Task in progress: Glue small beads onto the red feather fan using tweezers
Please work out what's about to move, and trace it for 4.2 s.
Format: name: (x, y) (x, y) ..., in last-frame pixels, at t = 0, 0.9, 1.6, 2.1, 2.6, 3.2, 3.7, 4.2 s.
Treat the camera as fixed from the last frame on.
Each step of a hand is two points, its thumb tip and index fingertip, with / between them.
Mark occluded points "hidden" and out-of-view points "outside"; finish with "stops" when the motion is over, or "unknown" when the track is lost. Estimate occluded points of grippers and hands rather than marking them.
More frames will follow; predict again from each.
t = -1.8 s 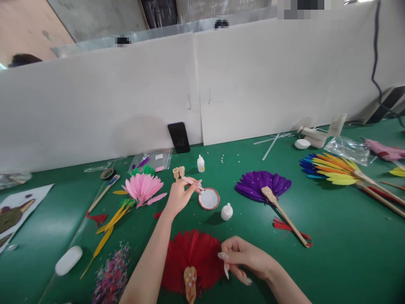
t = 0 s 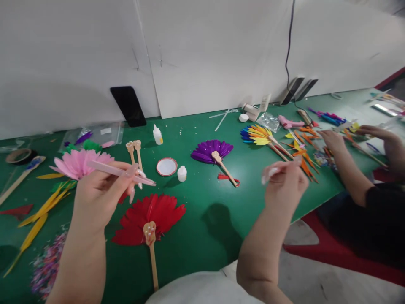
pink tweezers: (121, 173) (128, 192) (126, 198) (125, 198) (123, 202) (119, 202) (97, 208) (142, 182)
left hand: (135, 170)/(136, 171) (133, 189)/(132, 194) (131, 192)/(131, 201) (130, 191)/(132, 201) (129, 195)/(130, 204) (125, 197)/(128, 204) (93, 202)/(105, 207) (143, 177)/(149, 172)
right hand: (298, 159)/(276, 172) (247, 260)/(263, 285) (243, 277)/(243, 271) (236, 277)/(235, 270) outside (192, 275)/(186, 271) (152, 200)/(151, 192) (183, 174)/(183, 168)

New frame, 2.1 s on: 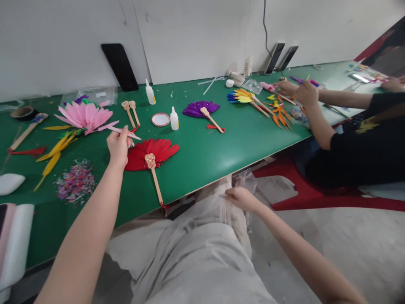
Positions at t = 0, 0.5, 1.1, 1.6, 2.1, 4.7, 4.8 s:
pink tweezers: (124, 133) (122, 135) (119, 134) (102, 135) (137, 123) (59, 136) (89, 139)
wooden fan handle with red tassel: (129, 114) (129, 114) (129, 114) (129, 114) (129, 114) (114, 117) (114, 115)
wooden fan handle with red tassel: (135, 113) (135, 113) (135, 113) (135, 113) (135, 113) (122, 116) (121, 115)
left hand: (128, 128)/(130, 136) (127, 129)/(129, 139) (124, 130)/(128, 138) (98, 127)/(108, 136) (138, 118)/(143, 117) (77, 132)/(74, 133) (91, 133)/(87, 134)
right hand: (222, 199)/(222, 197) (200, 221)/(201, 219) (182, 170)/(178, 171) (147, 134)/(146, 129) (173, 117)/(173, 114) (191, 113)/(192, 114) (191, 113)/(191, 113)

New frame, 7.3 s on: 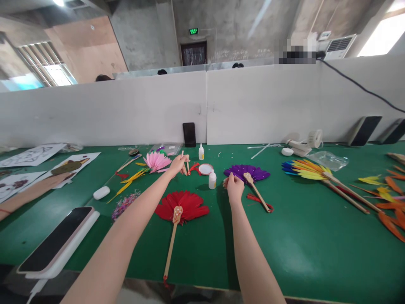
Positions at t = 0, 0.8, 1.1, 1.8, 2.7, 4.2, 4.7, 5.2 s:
pink tweezers: (182, 157) (162, 175) (198, 170) hidden (205, 169) (163, 183) (162, 183) (156, 181)
left hand: (190, 158)/(189, 158) (169, 176)/(171, 179) (203, 174)/(202, 173) unknown

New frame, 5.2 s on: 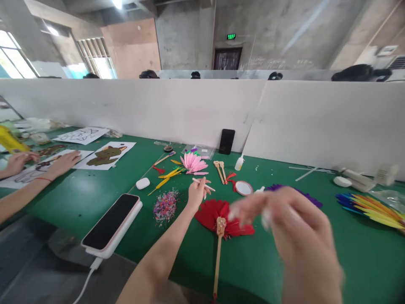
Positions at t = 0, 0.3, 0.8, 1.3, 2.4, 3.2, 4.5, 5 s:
pink tweezers: (204, 184) (217, 162) (221, 157) (220, 157) (227, 161) (232, 162) (245, 190) (244, 190)
left hand: (207, 176)/(211, 185) (218, 153)/(223, 160) (222, 147)/(227, 154) (221, 147)/(227, 154) (228, 149)/(234, 159) (232, 149)/(238, 160) (259, 186)/(258, 185) (256, 185)/(256, 186)

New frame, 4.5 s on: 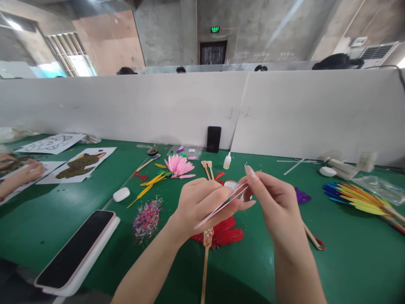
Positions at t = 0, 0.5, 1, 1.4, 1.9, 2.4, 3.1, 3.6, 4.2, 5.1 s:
pink tweezers: (221, 207) (220, 207) (210, 200) (204, 181) (207, 194) (215, 202) (211, 202) (209, 185) (216, 181) (221, 221)
left hand: (237, 200)/(236, 200) (234, 199)/(234, 201) (228, 192)/(229, 203) (215, 174)/(218, 194) (225, 189)/(224, 201) (236, 200)/(233, 204) (232, 195)/(231, 206) (221, 177)/(223, 201) (222, 171)/(221, 195) (242, 210)/(240, 210)
right hand: (246, 172)/(243, 196) (243, 175)/(240, 199) (240, 178)/(238, 202) (241, 178)/(237, 203) (248, 174)/(249, 201) (248, 176)/(249, 206) (243, 176)/(250, 202) (242, 177)/(240, 202) (245, 179)/(243, 207) (254, 177)/(248, 206)

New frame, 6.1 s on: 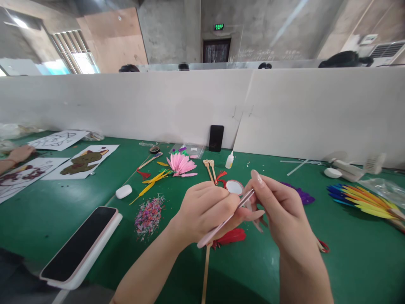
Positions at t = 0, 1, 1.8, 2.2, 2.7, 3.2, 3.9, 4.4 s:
pink tweezers: (226, 219) (223, 180) (224, 208) (223, 211) (242, 208) (240, 209) (225, 225) (230, 219)
left hand: (249, 210)/(243, 207) (226, 170)/(227, 194) (241, 203)/(238, 205) (238, 207)/(227, 217) (239, 213)/(235, 222) (237, 213)/(232, 227) (234, 204)/(234, 219) (241, 211)/(236, 218)
right hand: (252, 177)/(250, 206) (251, 180)/(251, 212) (255, 176)/(250, 206) (248, 177)/(252, 209) (254, 180)/(261, 215) (252, 183)/(260, 217) (254, 180)/(260, 214) (256, 178)/(260, 211)

